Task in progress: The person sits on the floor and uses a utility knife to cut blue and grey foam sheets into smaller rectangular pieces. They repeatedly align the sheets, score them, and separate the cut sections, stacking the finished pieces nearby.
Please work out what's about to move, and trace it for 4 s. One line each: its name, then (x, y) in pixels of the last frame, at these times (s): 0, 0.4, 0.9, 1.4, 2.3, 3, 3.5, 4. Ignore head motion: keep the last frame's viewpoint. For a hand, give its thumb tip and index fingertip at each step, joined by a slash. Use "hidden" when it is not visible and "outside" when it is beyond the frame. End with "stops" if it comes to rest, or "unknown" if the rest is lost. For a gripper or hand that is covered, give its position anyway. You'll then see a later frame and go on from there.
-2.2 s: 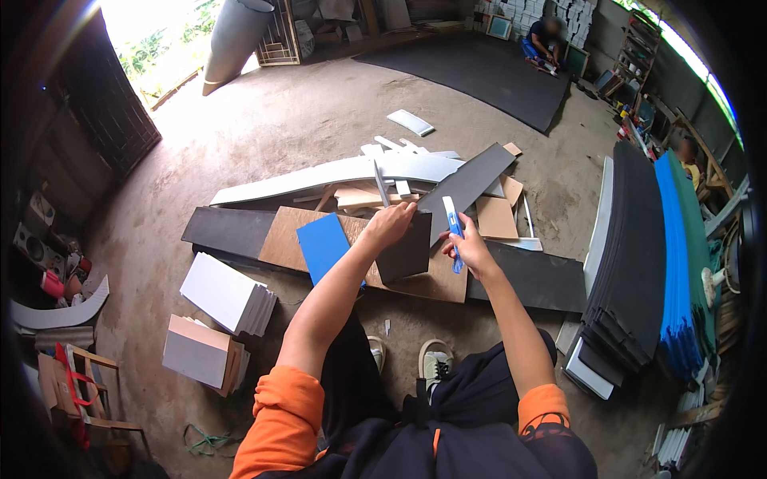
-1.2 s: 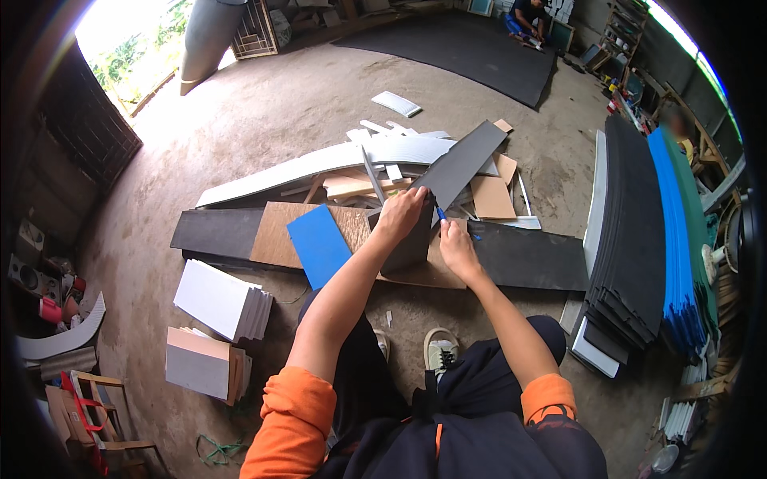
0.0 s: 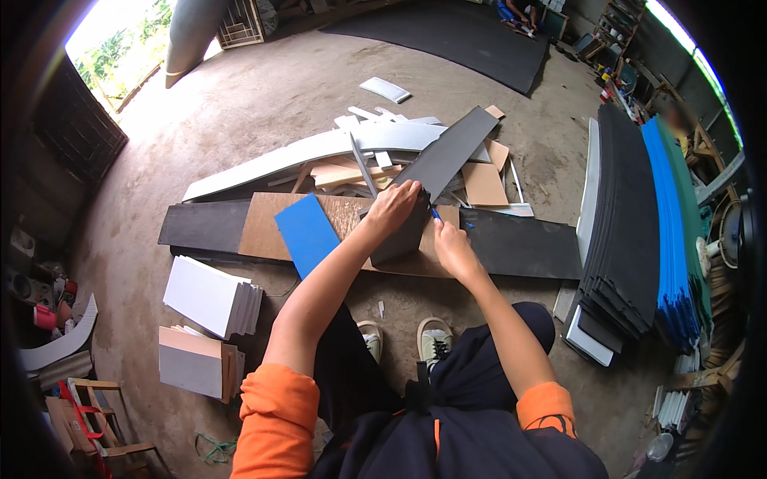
blue utility knife: (436, 216) (435, 212) (436, 218) (431, 219) (424, 213) (423, 233) (432, 257) (436, 230)
grey foam rectangle: (401, 235) (403, 236) (404, 236) (399, 235) (394, 228) (393, 230) (392, 216) (392, 221)
right hand: (437, 218)/(442, 234) (436, 214)/(441, 230) (437, 219)/(441, 235) (427, 218)/(433, 231) (422, 221)/(432, 220) (424, 239)/(428, 239) (432, 258)/(434, 262) (432, 240)/(440, 239)

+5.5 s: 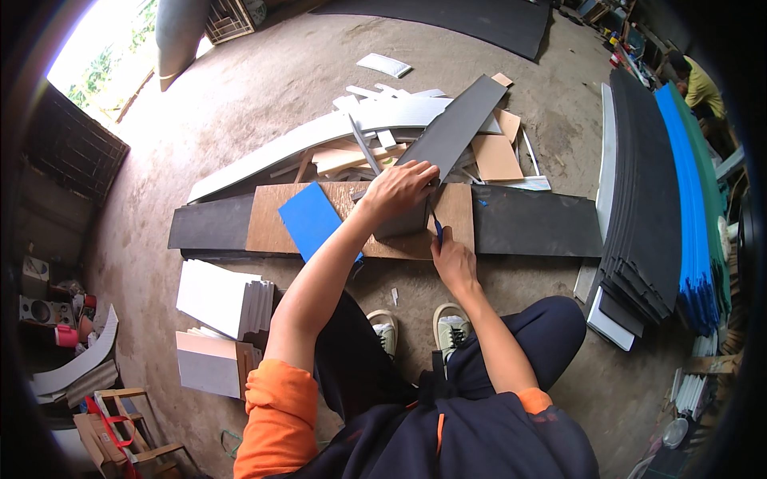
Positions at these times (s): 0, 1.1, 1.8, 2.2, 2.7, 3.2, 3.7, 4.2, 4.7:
blue utility knife: (439, 235) (429, 248) (448, 239) stops
grey foam rectangle: (404, 213) (405, 198) (344, 198) (341, 190) (392, 154) (313, 174) (195, 350) (207, 368) (209, 365)
thin dark grey foam strip: hidden (430, 204) (347, 169) (284, 182) (324, 178) (339, 175) (355, 171) stops
left hand: (434, 189)/(431, 177) (429, 185)/(429, 176) (321, 158)/(311, 155) (271, 184)/(268, 189) (312, 166)/(301, 190) (289, 204)/(289, 203) (211, 375)/(208, 377) (236, 366)/(221, 377) (327, 250)/(323, 236)
right hand: (435, 241)/(446, 238) (426, 259)/(435, 253) (443, 251)/(454, 240) (414, 189)/(419, 196) (437, 149)/(443, 148) (363, 156)/(360, 161) (219, 340)/(215, 328) (251, 335)/(240, 332) (400, 206)/(402, 202)

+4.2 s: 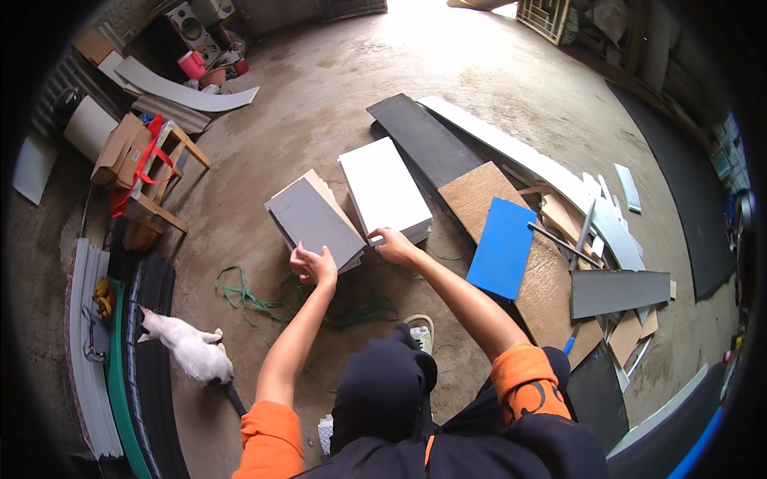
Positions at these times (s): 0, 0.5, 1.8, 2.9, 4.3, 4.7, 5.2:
blue utility knife: (569, 344) (569, 344) (583, 376) (604, 345) (581, 348) (581, 359) (581, 359)
long grey foam sheet: (618, 292) (618, 292) (623, 299) (585, 355) (583, 366) stops
blue rectangular sheet: (502, 248) (502, 248) (502, 248) (502, 248) (563, 250) (635, 243) (588, 285)
left hand: (334, 250)/(311, 242) (507, 270)/(513, 257) (581, 292)/(570, 288) (544, 267)/(529, 263) (540, 242)/(532, 243) (615, 255)/(601, 237) (565, 224)/(562, 206)
right hand: (384, 250)/(376, 237) (568, 300)/(569, 297) (580, 377)/(581, 377) (596, 359)/(602, 361) (577, 334)/(586, 336) (631, 303)/(641, 297) (603, 335)/(609, 325)

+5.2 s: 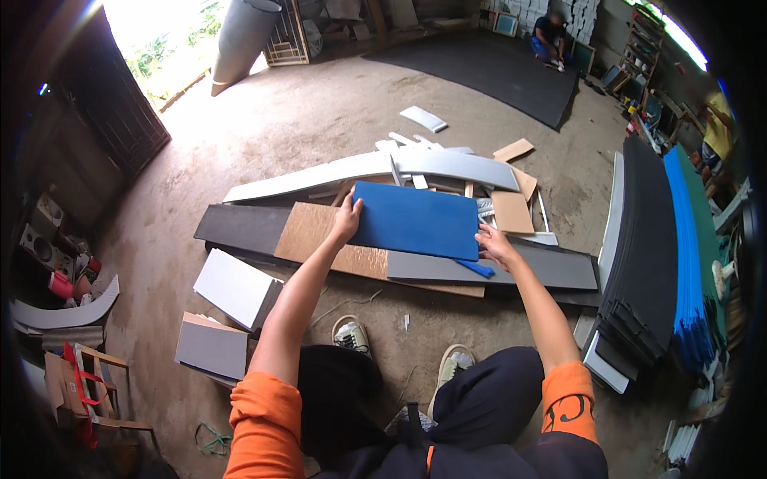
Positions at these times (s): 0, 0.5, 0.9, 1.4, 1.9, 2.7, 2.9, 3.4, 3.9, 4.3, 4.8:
blue utility knife: (475, 267) (472, 268) (517, 264) (495, 265) stops
blue rectangular sheet: (415, 220) (407, 260) (442, 268) (442, 268) (412, 267) (411, 262) stops
left hand: (359, 201)/(351, 191) (360, 238)/(358, 226) (400, 256)/(389, 243) (400, 252)/(387, 253) (369, 266)/(363, 256) (368, 267)/(366, 254) (368, 267)/(366, 256) (362, 266)/(358, 255) (362, 267)/(358, 256) (361, 288)/(367, 262) (369, 291)/(369, 258)
right hand: (473, 237)/(473, 226) (480, 279)/(484, 269) (504, 277)/(514, 265) (482, 277)/(496, 265) (455, 271)/(467, 257) (454, 268)/(465, 252) (455, 270)/(465, 254) (454, 270)/(459, 261) stops

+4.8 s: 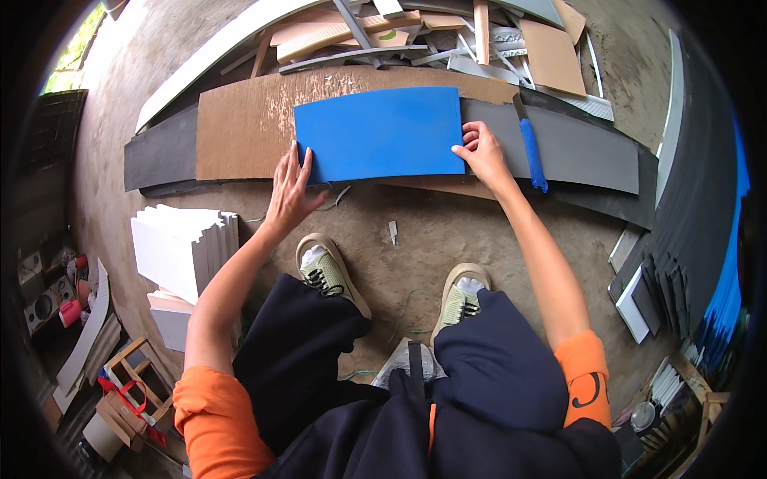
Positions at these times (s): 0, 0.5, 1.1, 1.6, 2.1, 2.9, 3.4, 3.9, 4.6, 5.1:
blue utility knife: (531, 147) (531, 147) (522, 130) (534, 130) (475, 131) (471, 201) (482, 150) (478, 156) (486, 200) (480, 143)
left hand: (327, 193)/(312, 147) (442, 178)/(440, 115) (442, 176)/(440, 115) (442, 163)/(441, 114) (446, 175)/(442, 114) (445, 174)/(442, 110) unknown
right hand: (453, 149)/(464, 131) (452, 148)/(464, 131) (501, 139)/(518, 121) (529, 116)/(525, 125) (473, 135)/(482, 134) (463, 179)/(470, 182) (474, 135)/(482, 139) (459, 125)/(466, 135) (477, 171)/(485, 175) (459, 118)/(464, 127)

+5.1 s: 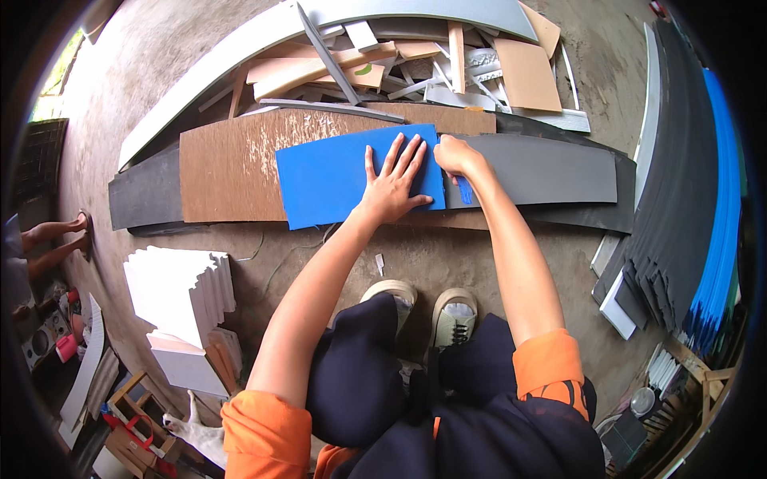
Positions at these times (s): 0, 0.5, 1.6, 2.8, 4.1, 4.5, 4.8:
blue utility knife: (459, 175) (455, 244) (450, 195) (473, 198) (511, 185) (561, 166) (617, 135)
blue rectangular sheet: (363, 177) (365, 178) hidden (256, 140) (233, 147) stops
grey foam rectangle: hidden hidden hidden hidden (361, 169) (430, 165) (488, 199)
right hand: (437, 150)/(442, 157) (449, 220)/(451, 217) (441, 171)/(441, 181) (472, 175)/(478, 182) (509, 191)/(517, 183) (540, 177)/(562, 167) (580, 142)/(611, 132)

